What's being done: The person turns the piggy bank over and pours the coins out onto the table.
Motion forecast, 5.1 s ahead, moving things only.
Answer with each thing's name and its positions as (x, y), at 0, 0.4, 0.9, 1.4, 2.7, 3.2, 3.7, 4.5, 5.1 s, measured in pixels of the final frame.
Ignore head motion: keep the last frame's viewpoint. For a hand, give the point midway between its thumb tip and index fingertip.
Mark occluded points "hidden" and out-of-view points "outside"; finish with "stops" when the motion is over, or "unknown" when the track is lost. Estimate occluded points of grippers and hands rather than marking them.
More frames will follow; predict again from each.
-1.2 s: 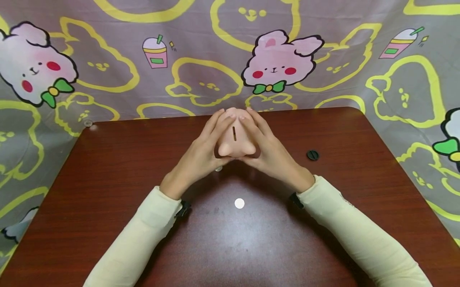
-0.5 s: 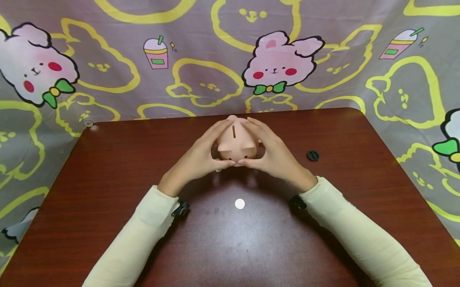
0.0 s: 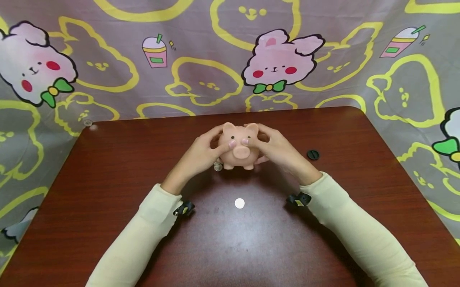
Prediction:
pink piggy bank: (239, 147) (239, 150) (237, 146) (238, 134) (240, 153) (237, 151) (240, 136) stops
right hand: (242, 134) (243, 138) (242, 138) (240, 138) (244, 139) (243, 143) (243, 142) (253, 129) (253, 128)

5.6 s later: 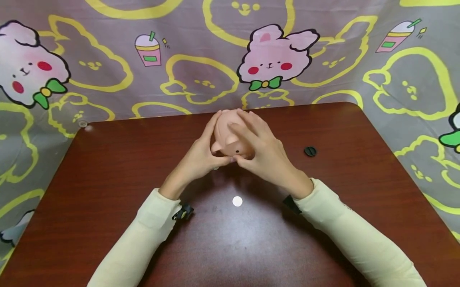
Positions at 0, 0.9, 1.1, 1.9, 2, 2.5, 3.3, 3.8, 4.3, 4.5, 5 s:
pink piggy bank: (231, 135) (238, 132) (239, 134) (235, 135) (234, 134) (234, 133) (238, 143) (234, 136) (234, 137) (236, 145) (238, 155)
left hand: (229, 134) (235, 124) (237, 124) (232, 132) (231, 133) (230, 130) (232, 131) (232, 140) (230, 142) (232, 139) (233, 144)
right hand: (233, 141) (250, 124) (251, 127) (237, 136) (236, 136) (238, 131) (244, 132) (235, 142) (237, 143) (239, 139) (239, 144)

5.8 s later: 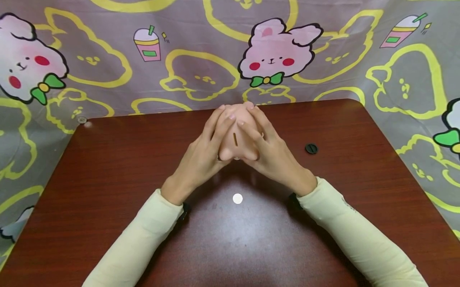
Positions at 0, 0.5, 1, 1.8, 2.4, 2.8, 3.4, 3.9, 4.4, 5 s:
pink piggy bank: (237, 133) (239, 138) (240, 156) (239, 136) (239, 133) (242, 132) (239, 132) (230, 137) (236, 145) (238, 154)
right hand: (238, 139) (241, 140) (242, 146) (242, 139) (241, 139) (251, 127) (241, 136) (232, 145) (242, 134) (242, 145)

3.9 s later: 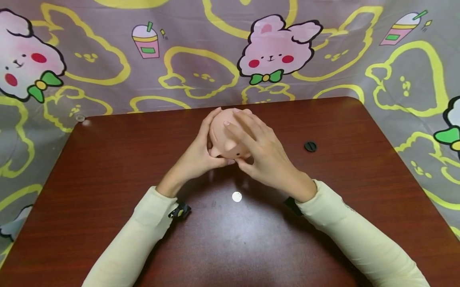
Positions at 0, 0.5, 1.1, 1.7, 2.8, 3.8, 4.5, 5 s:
pink piggy bank: (229, 135) (235, 143) (237, 152) (235, 157) (237, 148) (236, 157) (235, 127) (234, 131)
left hand: (227, 135) (229, 130) (231, 141) (233, 145) (229, 137) (229, 150) (229, 133) (229, 136)
right hand: (231, 142) (242, 131) (241, 143) (236, 144) (242, 137) (241, 148) (243, 131) (242, 135)

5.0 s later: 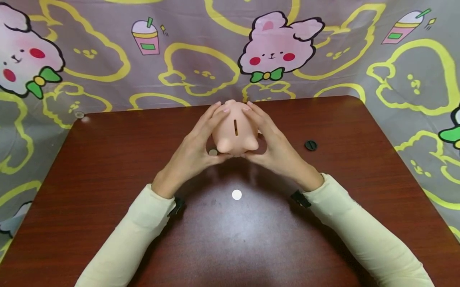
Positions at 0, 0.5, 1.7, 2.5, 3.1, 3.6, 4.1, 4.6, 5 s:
pink piggy bank: (235, 129) (236, 152) (238, 155) (238, 133) (236, 140) (237, 154) (234, 132) (235, 129) (236, 139)
left hand: (229, 135) (231, 141) (232, 144) (232, 139) (230, 135) (232, 143) (229, 133) stops
right hand: (242, 133) (241, 141) (242, 144) (244, 135) (244, 134) (243, 141) (241, 135) (242, 135) (244, 131)

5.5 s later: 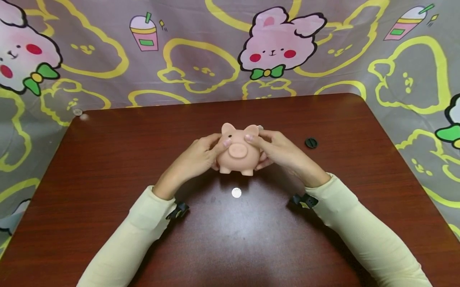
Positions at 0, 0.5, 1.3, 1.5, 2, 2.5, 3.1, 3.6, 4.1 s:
pink piggy bank: (238, 149) (235, 143) (236, 130) (236, 131) (236, 146) (237, 164) (236, 158) (221, 144) (194, 136)
left hand: (232, 140) (233, 138) (233, 139) (233, 139) (236, 140) (236, 152) (234, 146) (220, 138) (191, 130)
right hand: (245, 136) (242, 138) (240, 141) (241, 141) (242, 142) (240, 151) (239, 146) (226, 139) (198, 127)

